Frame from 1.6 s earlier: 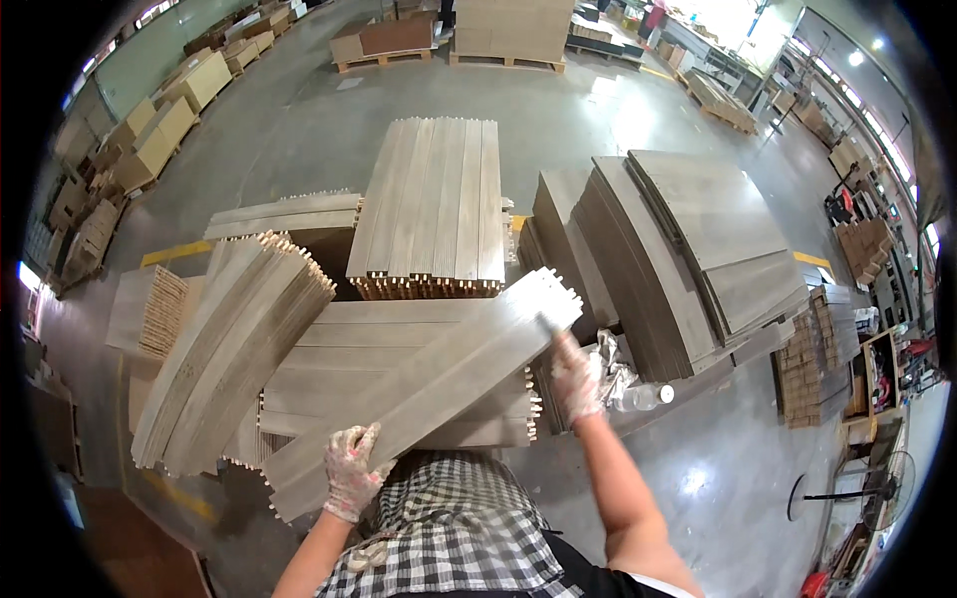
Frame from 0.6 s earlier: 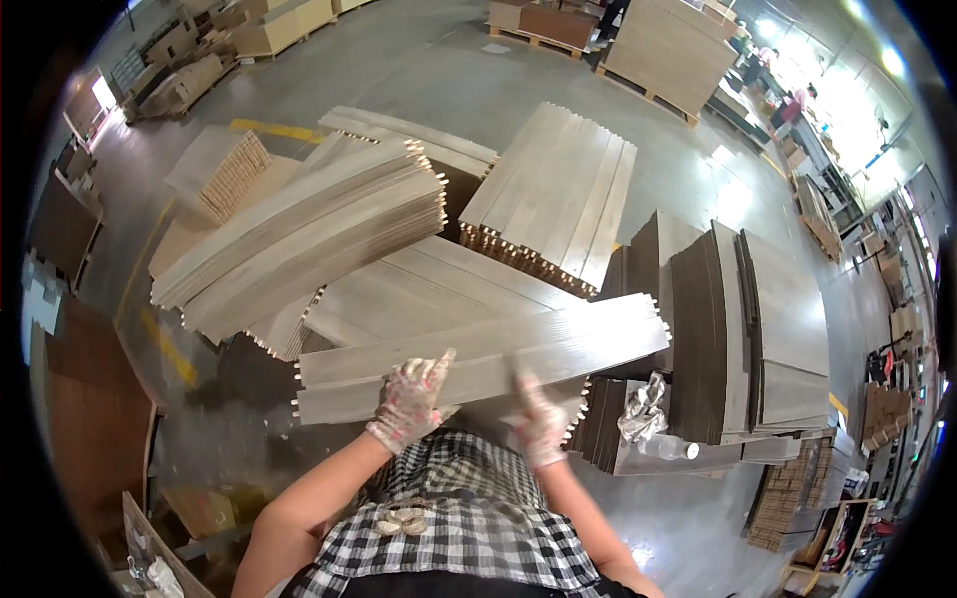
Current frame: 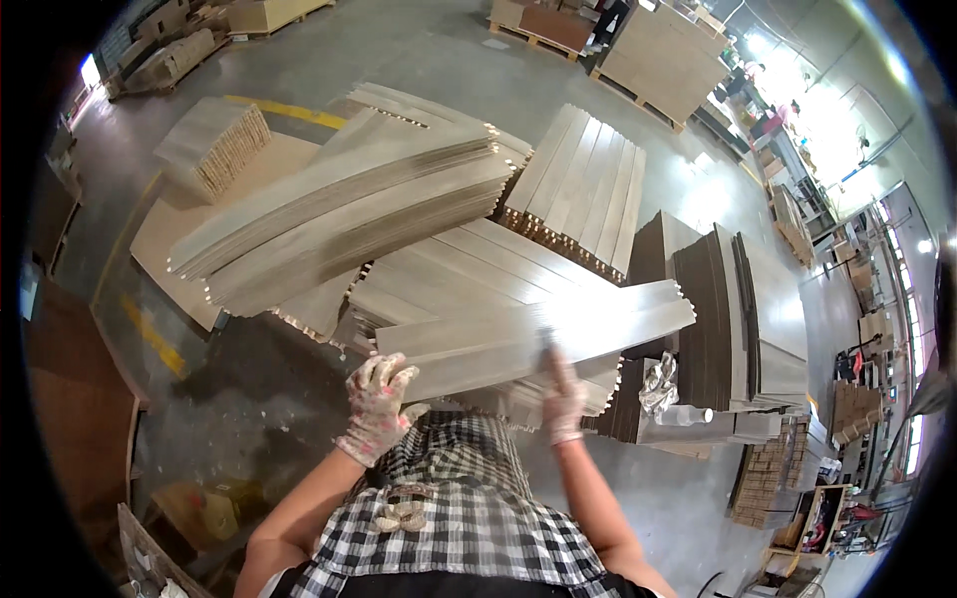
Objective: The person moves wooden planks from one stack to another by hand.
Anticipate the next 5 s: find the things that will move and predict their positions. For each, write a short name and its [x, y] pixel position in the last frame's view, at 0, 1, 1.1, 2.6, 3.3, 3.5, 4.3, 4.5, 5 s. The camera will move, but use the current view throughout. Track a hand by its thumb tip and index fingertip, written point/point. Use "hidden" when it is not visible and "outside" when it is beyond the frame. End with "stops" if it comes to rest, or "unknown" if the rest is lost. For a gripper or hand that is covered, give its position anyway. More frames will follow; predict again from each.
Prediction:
small metal scraper blade: [546, 342] [385, 375] [397, 379] [702, 308] [649, 351] [642, 380] [702, 315] [659, 312] [596, 328]
long grey wooden plank: [550, 350] [540, 351] [539, 350] [560, 341] [364, 219] [365, 219] [352, 202] stops
long grey wooden plank: hidden hidden hidden hidden [554, 357] [554, 357] [570, 343] stops
left hand: [420, 405]/[412, 373] [390, 383]/[394, 381] [389, 384]/[394, 383] [557, 369]/[563, 328] [355, 239]/[359, 211] [345, 232]/[347, 214] [462, 390]/[480, 353] [455, 393]/[472, 355] [462, 379]/[456, 338]
right hand: [549, 388]/[553, 343] [428, 402]/[419, 366] [436, 403]/[429, 365] [704, 319]/[711, 308] [654, 362]/[654, 351] [643, 394]/[648, 381] [698, 328]/[702, 320] [657, 331]/[661, 319] [589, 359]/[594, 338]

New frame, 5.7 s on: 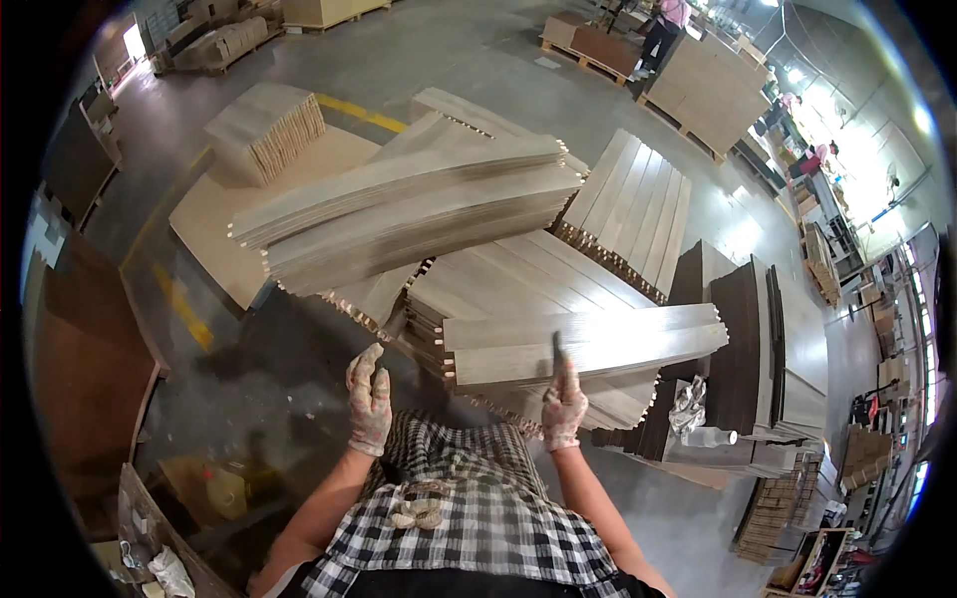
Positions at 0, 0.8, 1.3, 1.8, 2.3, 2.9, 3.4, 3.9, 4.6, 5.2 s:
small metal scraper blade: [558, 348] [690, 338] [734, 317] [727, 335] [726, 338] [642, 349] [575, 360] [598, 355] [454, 373] [494, 371]
long grey wooden plank: [595, 353] [618, 352] [626, 355] [634, 350] [629, 355] [635, 352] [626, 353] [614, 351] [594, 359] [588, 359]
left hand: [384, 374]/[380, 349] [534, 385]/[537, 344] [507, 387]/[537, 347] [529, 390]/[547, 358] [526, 392]/[547, 359] [530, 388]/[551, 356] [537, 387]/[551, 342] [535, 389]/[529, 347] [446, 380]/[445, 374] [431, 374]/[434, 371]
right hand: [527, 387]/[538, 352] [693, 360]/[697, 344] [735, 326]/[734, 320] [725, 347]/[727, 337] [719, 355]/[723, 340] [645, 373]/[656, 350] [605, 381]/[608, 364] [596, 390]/[606, 358] [507, 398]/[521, 372] [535, 389]/[547, 359]

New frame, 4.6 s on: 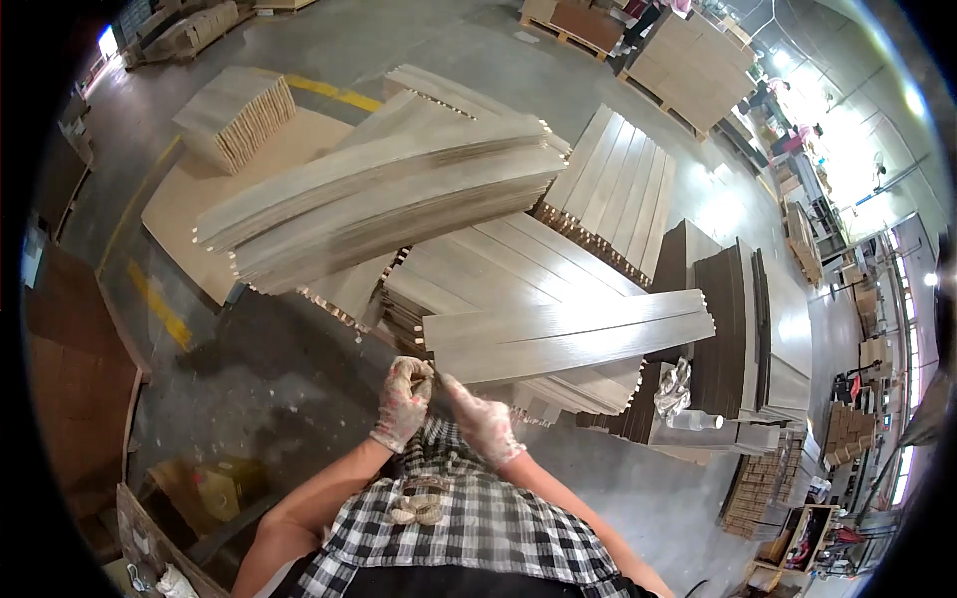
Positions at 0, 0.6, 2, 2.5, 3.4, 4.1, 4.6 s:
small metal scraper blade: [435, 369] [476, 367] [565, 336] [619, 332] [704, 349] [657, 397] [609, 334]
long grey wooden plank: [580, 353] [575, 352] [577, 346] [607, 346] [578, 308] [405, 197] [398, 185]
left hand: [427, 379]/[425, 373] [411, 371]/[414, 368] [419, 362]/[420, 362] [554, 372]/[565, 345] [554, 336]/[563, 291] [393, 216]/[395, 191] [514, 357]/[521, 313]
right hand: [490, 393]/[504, 365] [520, 384]/[531, 353] [570, 372]/[577, 340] [619, 363]/[624, 340] [710, 360]/[709, 353] [661, 407]/[661, 398] [616, 370]/[631, 342]

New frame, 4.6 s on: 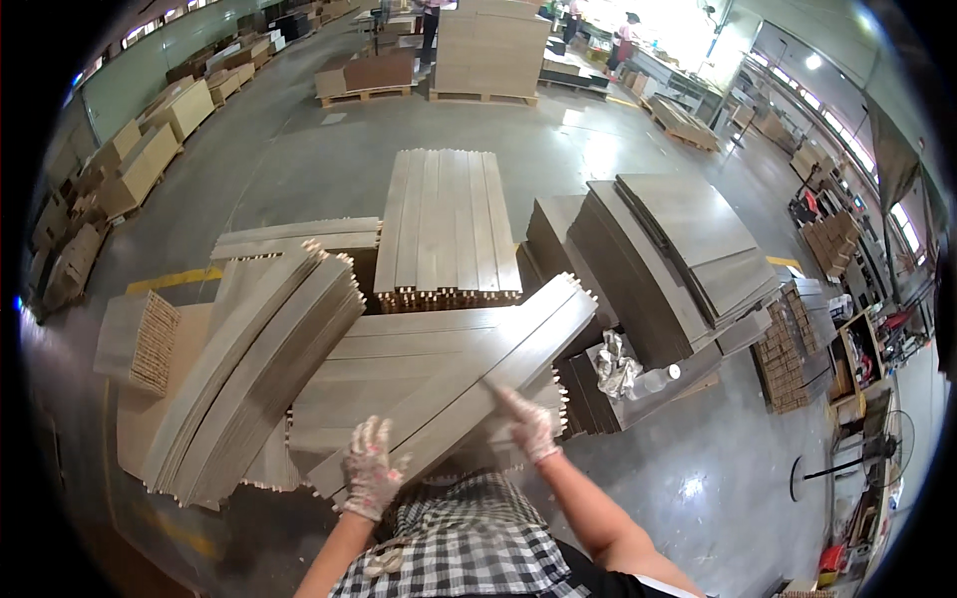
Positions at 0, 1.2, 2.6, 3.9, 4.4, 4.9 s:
small metal scraper blade: [489, 386] [612, 293] [403, 469] [419, 443] [617, 277] [605, 265]
long grey wooden plank: [476, 407] [486, 389] [486, 406] [473, 415] [493, 390] [490, 381]
left hand: [410, 458]/[390, 420] [362, 514]/[331, 478] [395, 503]/[364, 468] [357, 476]/[352, 459] [451, 454]/[441, 408] [451, 446]/[459, 404]
right hand: [520, 412]/[513, 382] [616, 309]/[613, 300] [456, 476]/[444, 450] [441, 461]/[436, 449] [618, 290]/[618, 280] [616, 277]/[612, 271]

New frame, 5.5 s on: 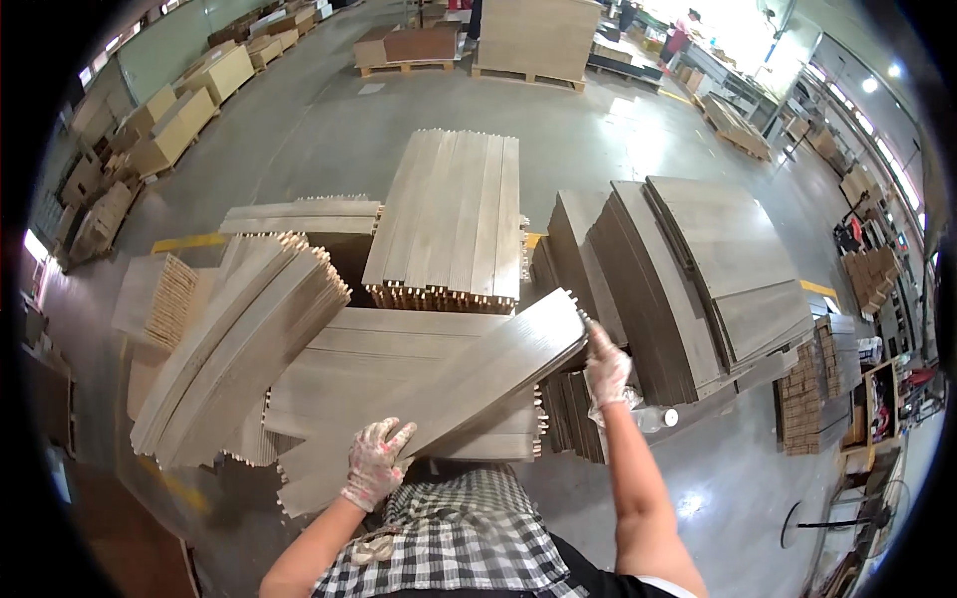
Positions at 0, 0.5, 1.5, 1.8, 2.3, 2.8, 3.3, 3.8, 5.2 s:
small metal scraper blade: [583, 318] [626, 307] [507, 371] [404, 420] [387, 440] [303, 507] [306, 488] [383, 442] [618, 371]
long grey wooden plank: [456, 395] [449, 409] [419, 427] [410, 435] [401, 440] [401, 442] [401, 442] [413, 434] [320, 392]
left hand: [412, 461]/[419, 425] [412, 460]/[413, 422] [320, 494]/[284, 462] [322, 508]/[287, 476] [316, 512]/[282, 477] [300, 505]/[282, 483] [264, 490]/[246, 472] [361, 459]/[338, 428] [315, 427]/[294, 387]
right hand: [592, 352]/[588, 332] [625, 328]/[626, 303] [524, 400]/[513, 371] [412, 463]/[403, 428] [392, 478]/[383, 448] [337, 520]/[311, 505] [335, 513]/[315, 490] [427, 462]/[403, 437] [619, 388]/[624, 373]

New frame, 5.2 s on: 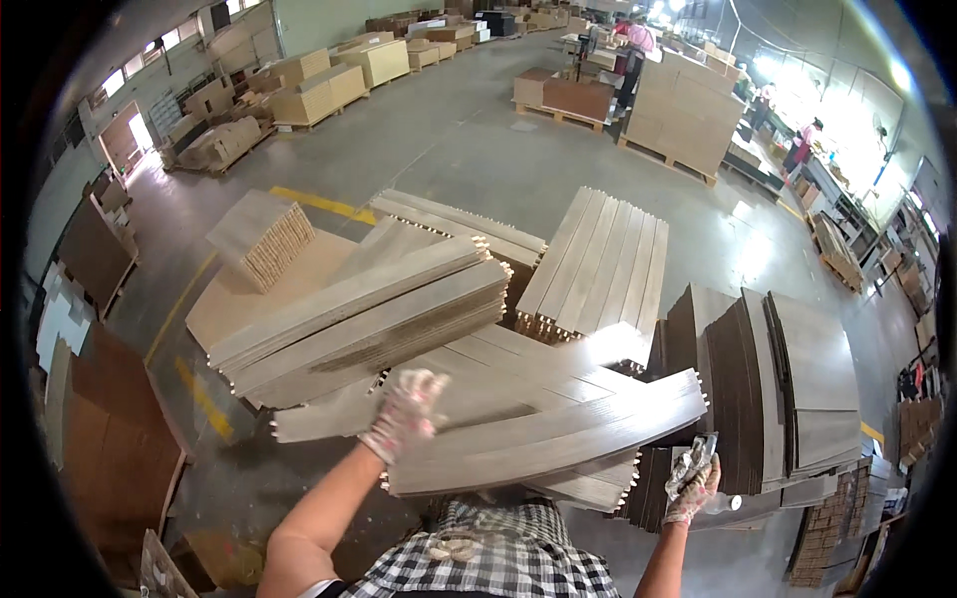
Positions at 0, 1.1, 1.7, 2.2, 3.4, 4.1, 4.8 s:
small metal scraper blade: [710, 447] [579, 431] [578, 439] [457, 468] [655, 412] [723, 382] [680, 405]
long grey wooden plank: [464, 392] [368, 313] stops
long grey wooden plank: [556, 451] [563, 448] [582, 443] [548, 455] [564, 447] [582, 443] [581, 443]
left hand: [446, 422]/[445, 378] [476, 491]/[488, 457] [466, 488]/[481, 459] [410, 467]/[404, 442] [459, 491]/[462, 452] [461, 488]/[486, 458] [472, 489]/[488, 457]
right hand: [708, 461]/[713, 451] [594, 470]/[596, 441] [586, 470]/[587, 441] [488, 487]/[491, 474] [659, 434]/[658, 423] [722, 393]/[721, 390] [682, 431]/[688, 413]

